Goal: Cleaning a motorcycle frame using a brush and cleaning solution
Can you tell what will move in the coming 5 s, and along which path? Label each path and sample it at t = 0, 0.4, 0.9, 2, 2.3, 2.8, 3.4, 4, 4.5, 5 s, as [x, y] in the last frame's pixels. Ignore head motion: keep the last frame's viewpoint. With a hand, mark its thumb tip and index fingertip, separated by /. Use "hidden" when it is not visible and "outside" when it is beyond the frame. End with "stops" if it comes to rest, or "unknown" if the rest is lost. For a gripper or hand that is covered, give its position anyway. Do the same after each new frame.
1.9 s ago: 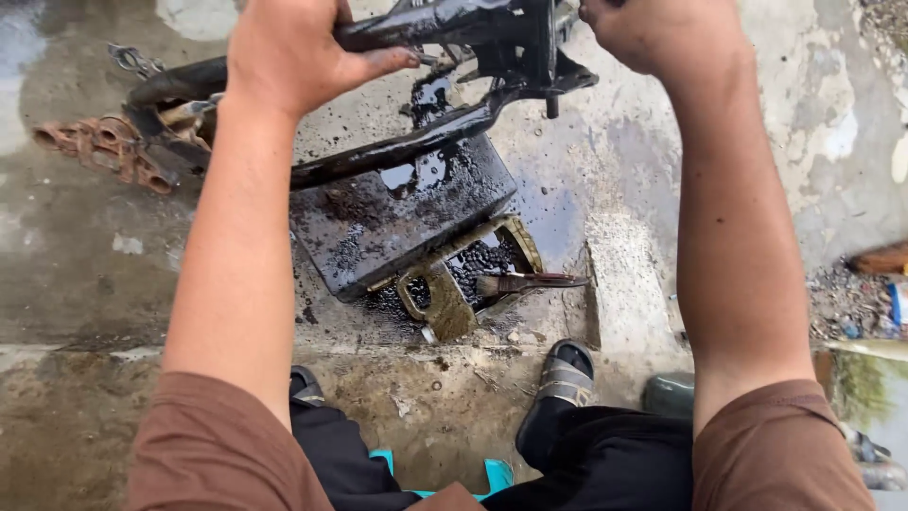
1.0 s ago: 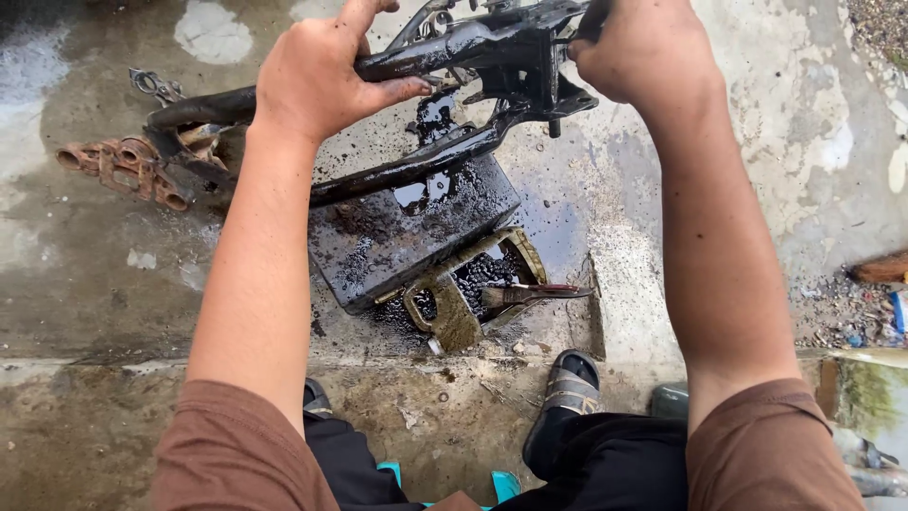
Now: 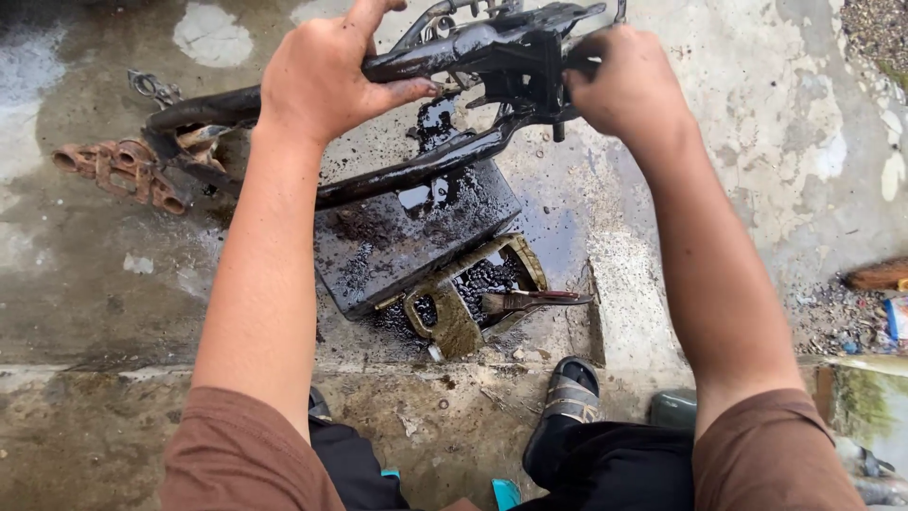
dark-handled screwdriver: [582, 60] [595, 69] [593, 71] [596, 48] [598, 38] [602, 49] [580, 59] [587, 82] [582, 81] [589, 67]
right hand: [573, 75]/[572, 57] [593, 82]/[590, 55] [594, 78]/[586, 76] [599, 55]/[587, 50] [601, 46]/[591, 46] [601, 60]/[593, 49] [583, 65]/[568, 70] [586, 93]/[585, 83] [579, 98]/[579, 81] [589, 77]/[584, 72]

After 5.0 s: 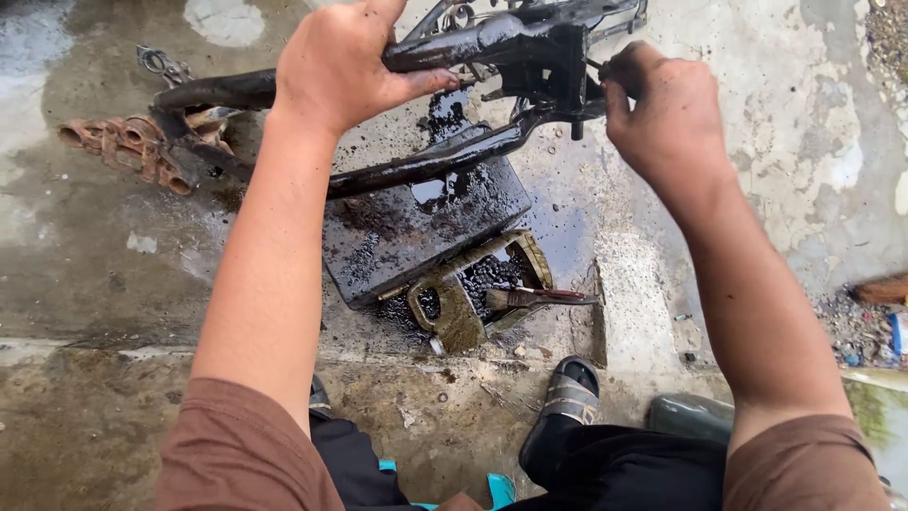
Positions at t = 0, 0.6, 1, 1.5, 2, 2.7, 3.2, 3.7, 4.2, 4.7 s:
dark-handled screwdriver: [614, 71] [620, 64] [625, 60] [626, 52] [628, 60] [623, 74] [617, 47] [629, 18] [616, 78] [606, 112]
left hand: [448, 79]/outside [449, 82]/outside [446, 84]/outside [450, 89]/outside [450, 90]/[416, 2] [451, 85]/outside [459, 90]/[419, 4] [458, 85]/outside [462, 88]/outside [463, 106]/[438, 11]
right hand: [614, 82]/[608, 75] [619, 74]/[613, 66] [625, 70]/[619, 54] [632, 60]/[623, 50] [627, 73]/[619, 60] [618, 82]/[615, 72] [614, 61]/[614, 81] [610, 36]/[632, 42] [607, 83]/[609, 84] [598, 117]/[603, 128]

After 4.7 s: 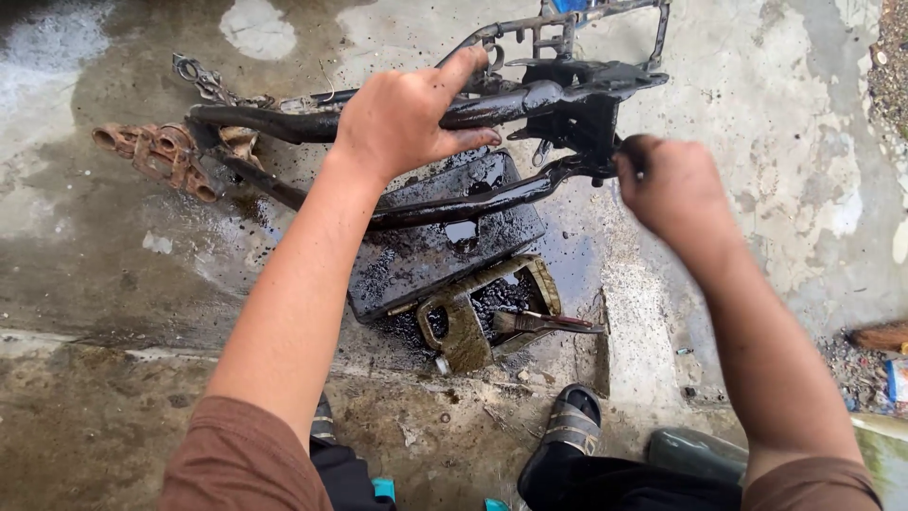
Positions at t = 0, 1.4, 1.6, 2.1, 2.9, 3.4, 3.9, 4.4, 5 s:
dark-handled screwdriver: [629, 153] [618, 177] [618, 176] [655, 175] [629, 173] [647, 173] [640, 176] [623, 175] [643, 174]
left hand: [496, 139]/[481, 52] [496, 173]/[482, 104] [496, 171]/[482, 100] [496, 170]/[482, 100] [496, 164]/[482, 97] [495, 180]/[486, 103] [497, 175]/[485, 108] [495, 170]/[482, 101] [500, 187]/[483, 123]
right hand: [622, 157]/[624, 168] [610, 205]/[626, 206] [608, 193]/[621, 194] [638, 181]/[635, 169] [621, 191]/[625, 181] [643, 182]/[634, 180] [631, 190]/[631, 179] [619, 197]/[624, 190] [625, 183]/[619, 174]

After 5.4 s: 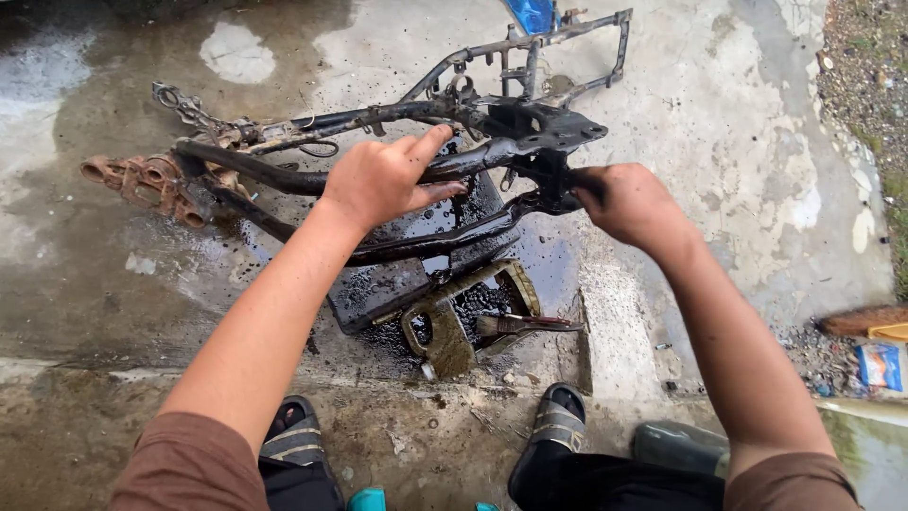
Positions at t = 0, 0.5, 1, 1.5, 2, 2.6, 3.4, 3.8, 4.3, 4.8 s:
black motorcycle frame: [407, 156] [407, 154] [408, 147] [410, 143] [432, 132] [441, 134] [418, 81] [426, 66] [437, 114] [440, 120]
dark-handled screwdriver: [585, 179] [595, 182] [590, 157] [591, 163] [722, 177] [609, 335] [541, 314] [613, 369] stops
left hand: [466, 187]/[449, 132] [464, 186]/[447, 125] [463, 167]/[442, 93] [464, 158]/[444, 79] [449, 130]/[425, 72] [423, 114]/[392, 62] [414, 56]/[365, 25] [415, 24]/outside [426, 118]/[398, 66] [440, 133]/[405, 113]
right hand: [576, 196]/[571, 182] [582, 198]/[581, 189] [588, 164]/[587, 152] [587, 168]/[585, 162] [710, 186]/[708, 173] [572, 318]/[566, 315] [541, 319]/[537, 312] [541, 245]/[542, 230] [498, 156]/[523, 123] [478, 131]/[480, 114]

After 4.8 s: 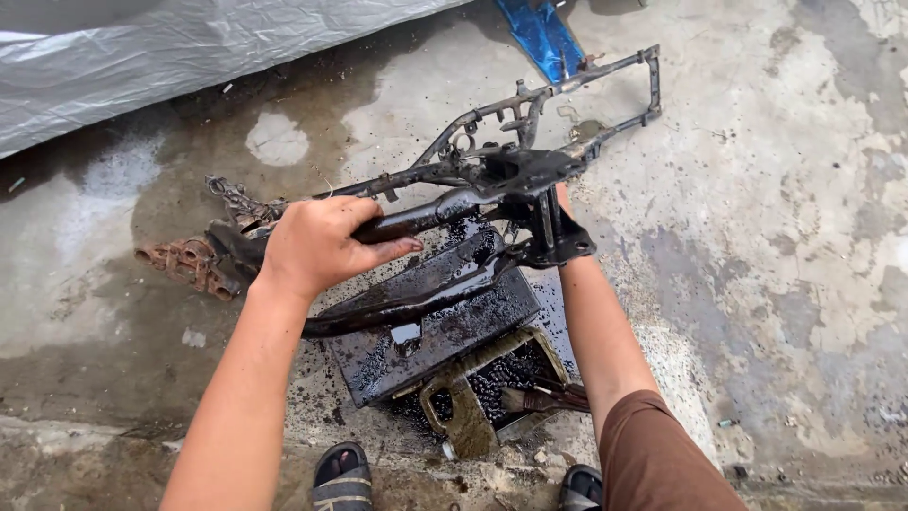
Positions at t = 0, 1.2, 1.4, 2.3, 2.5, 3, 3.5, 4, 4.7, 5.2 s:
black motorcycle frame: [433, 210] [481, 205] [485, 197] hidden hidden [474, 243] [481, 239] [476, 237] [467, 230] [467, 230]
black-handled paintbrush: [542, 400] [542, 400] [542, 400] [542, 400] [562, 452] [557, 445] [567, 440] [712, 353] [685, 319] [680, 316]
left hand: [412, 246]/[377, 228] [502, 217]/[475, 132] [582, 312]/[548, 225] unknown
right hand: [484, 205]/[487, 186] [577, 239]/[575, 231] [588, 233]/[590, 218] [591, 459]/[599, 431] [592, 468]/[595, 414] [542, 445]/[554, 441] [547, 440]/[553, 452] [685, 350]/[700, 323] [660, 294]/[683, 273] [649, 283]/[665, 260]

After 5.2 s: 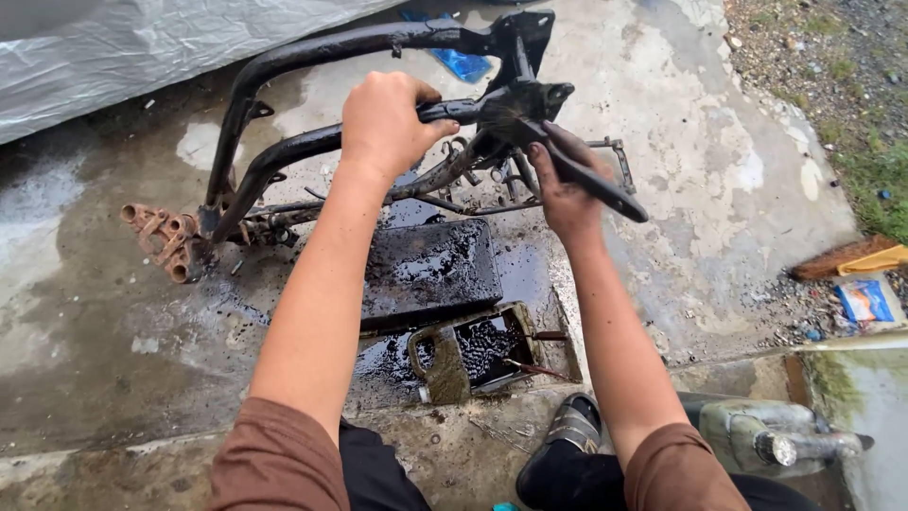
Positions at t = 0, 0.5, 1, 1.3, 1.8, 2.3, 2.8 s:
black-handled paintbrush: [567, 162] [564, 158] [585, 144] [586, 135] [559, 147] [530, 165] [510, 171]
left hand: [459, 130]/[436, 104] [460, 130]/[433, 103] [458, 128]/[434, 101] [459, 127]/[433, 102] [458, 129]/[432, 103] [456, 124]/[434, 102] [429, 82]/[408, 119]
right hand: [544, 145]/[551, 126] [527, 148]/[535, 124] [540, 139]/[551, 117] [544, 131]/[554, 110] [523, 134]/[535, 109] [497, 146]/[507, 120] [485, 158]/[497, 131]

